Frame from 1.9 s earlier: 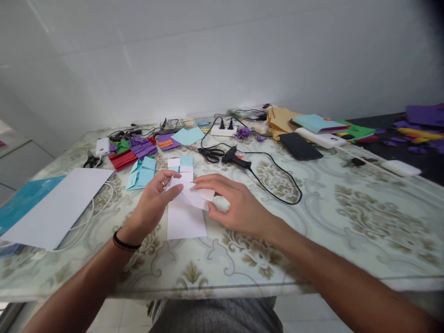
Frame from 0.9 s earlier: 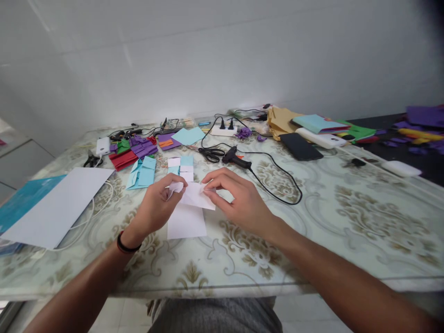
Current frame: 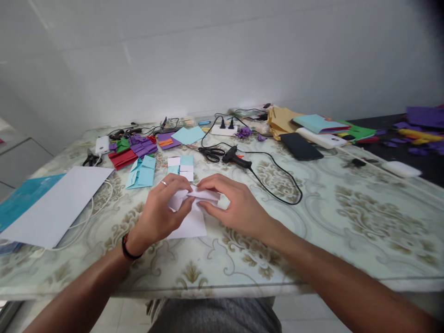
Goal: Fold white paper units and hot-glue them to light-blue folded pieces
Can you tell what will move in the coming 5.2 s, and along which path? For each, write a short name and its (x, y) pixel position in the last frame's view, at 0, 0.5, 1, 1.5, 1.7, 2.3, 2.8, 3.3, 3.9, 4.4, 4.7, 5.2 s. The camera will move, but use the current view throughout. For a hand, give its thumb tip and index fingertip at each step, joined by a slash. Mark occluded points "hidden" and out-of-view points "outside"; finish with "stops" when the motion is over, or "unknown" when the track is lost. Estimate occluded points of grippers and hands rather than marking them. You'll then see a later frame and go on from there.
left hand: (192, 196)/(193, 193) (194, 197)/(193, 206) (201, 210)/(199, 211) (198, 197)/(193, 206) (193, 191)/(191, 199) (192, 197)/(191, 210) (193, 201)/(190, 214) (191, 202)/(191, 219) (196, 199)/(193, 211) (197, 199)/(194, 206) (190, 189)/(184, 205) (199, 198)/(195, 199)
right hand: (202, 201)/(199, 195) (212, 198)/(200, 200) (207, 206)/(197, 190) (199, 199)/(204, 180) (204, 192)/(212, 179) (198, 195)/(196, 186) (198, 199)/(204, 201) (200, 204)/(203, 206) (201, 202)/(201, 202) (201, 199)/(191, 202) (206, 193)/(208, 202) (201, 197)/(206, 184)

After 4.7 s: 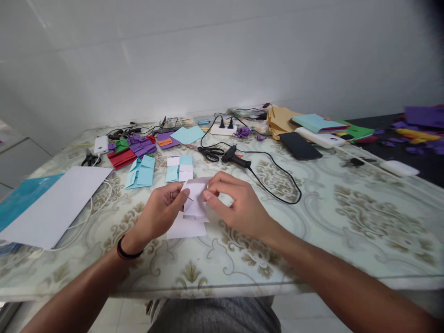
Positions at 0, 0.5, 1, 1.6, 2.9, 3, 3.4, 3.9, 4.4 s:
folded white paper unit: (195, 198) (198, 200) (196, 195) (199, 200) (196, 207) (196, 206) (196, 207) (200, 203) (201, 206)
left hand: (190, 189)/(183, 205) (198, 198)/(194, 199) (195, 194)/(192, 204) (193, 193)/(191, 208) (194, 195)/(188, 205) (194, 194)/(189, 205) (196, 197)/(193, 205) (192, 193)/(189, 203) (192, 202)/(193, 204)
right hand: (205, 193)/(208, 202) (200, 197)/(206, 184) (193, 204)/(191, 201) (194, 203)/(192, 202) (191, 207)/(197, 209) (191, 207)/(198, 210) (195, 206)/(199, 210) (196, 208)/(195, 204) (197, 208)/(197, 208)

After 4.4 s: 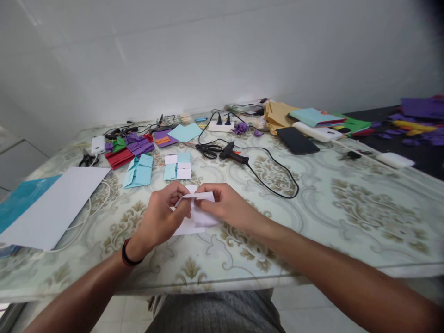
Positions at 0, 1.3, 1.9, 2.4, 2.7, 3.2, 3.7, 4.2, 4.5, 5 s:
folded white paper unit: (198, 203) (188, 197) (192, 194) (193, 196) (192, 193) (193, 197) (193, 199) (197, 201) (198, 202) (195, 198)
left hand: (189, 199)/(190, 201) (195, 200)/(196, 197) (199, 206)/(200, 205) (200, 199)/(199, 197) (197, 195)/(196, 193) (197, 194)/(197, 194) (196, 195)/(195, 205) (197, 198)/(194, 210) (195, 195)/(192, 207) (183, 193)/(185, 192)
right hand: (195, 205)/(194, 205) (200, 197)/(190, 188) (203, 199)/(199, 196) (206, 193)/(199, 199) (195, 199)/(196, 195) (198, 191)/(198, 183) (195, 191)/(200, 198) (200, 190)/(199, 190) (202, 187)/(199, 181) (211, 192)/(198, 186)

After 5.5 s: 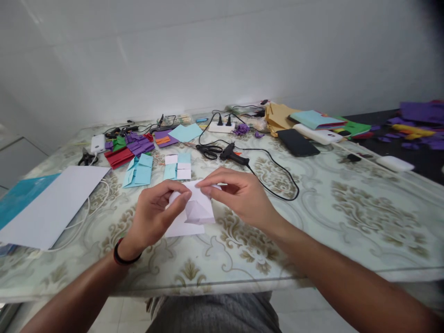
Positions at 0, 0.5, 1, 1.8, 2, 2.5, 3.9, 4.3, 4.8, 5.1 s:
folded white paper unit: (197, 202) (195, 199) (195, 200) (195, 201) (205, 205) (207, 208) (196, 211) (198, 209) (200, 214) (200, 214)
left hand: (188, 194)/(189, 195) (193, 192)/(190, 187) (186, 187)/(185, 191) (185, 188)/(188, 194) (198, 200)/(201, 206) (199, 208)/(204, 210) (196, 195)/(192, 200) (198, 197)/(194, 197) (200, 200)/(200, 206) (199, 202)/(200, 210)
right hand: (201, 189)/(196, 184) (201, 189)/(199, 179) (200, 185)/(201, 187) (201, 201)/(195, 185) (203, 194)/(202, 194) (204, 198)/(205, 202) (196, 200)/(199, 205) (196, 195)/(206, 203) (197, 196)/(197, 199) (198, 198)/(199, 201)

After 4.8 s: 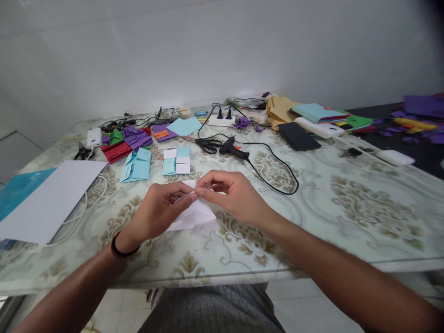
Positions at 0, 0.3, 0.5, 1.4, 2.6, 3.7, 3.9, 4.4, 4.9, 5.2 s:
folded white paper unit: (198, 208) (198, 209) (195, 207) (193, 194) (196, 199) (195, 204) (196, 204) (200, 193) (197, 205) (193, 203)
left hand: (199, 194)/(199, 200) (198, 196)/(199, 204) (194, 194)/(195, 202) (189, 182)/(185, 185) (192, 189)/(190, 190) (193, 190)/(193, 192) (192, 191)/(192, 194) (183, 180)/(180, 184) (194, 190)/(193, 192) (187, 188)/(187, 194)
right hand: (195, 190)/(196, 193) (196, 192)/(198, 195) (200, 191)/(201, 194) (205, 180)/(208, 184) (197, 188)/(197, 192) (193, 193)/(194, 197) (195, 193)/(194, 197) (203, 180)/(204, 184) (196, 195)/(196, 198) (196, 194)/(198, 198)

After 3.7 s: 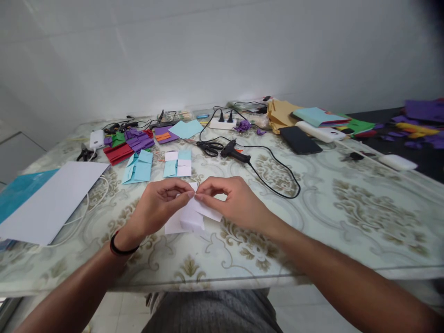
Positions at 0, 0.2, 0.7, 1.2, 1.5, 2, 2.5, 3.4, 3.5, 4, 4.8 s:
folded white paper unit: (197, 207) (198, 207) (202, 196) (200, 208) (196, 206) (193, 204) (198, 208) (188, 189) (188, 189) (187, 192) (195, 199)
left hand: (195, 193)/(196, 195) (194, 194)/(194, 196) (185, 182)/(183, 187) (197, 193)/(196, 195) (189, 191)/(189, 197) (193, 196)/(192, 196) (198, 201)/(200, 204) (186, 181)/(176, 169) (186, 182)/(175, 167) (187, 183)/(182, 173) (196, 197)/(195, 192)
right hand: (196, 196)/(196, 200) (197, 196)/(197, 200) (205, 183)/(206, 187) (198, 198)/(198, 201) (198, 197)/(200, 200) (200, 197)/(200, 198) (203, 201)/(202, 201) (199, 201)/(199, 183) (201, 200)/(196, 182) (204, 195)/(194, 191) (200, 194)/(198, 193)

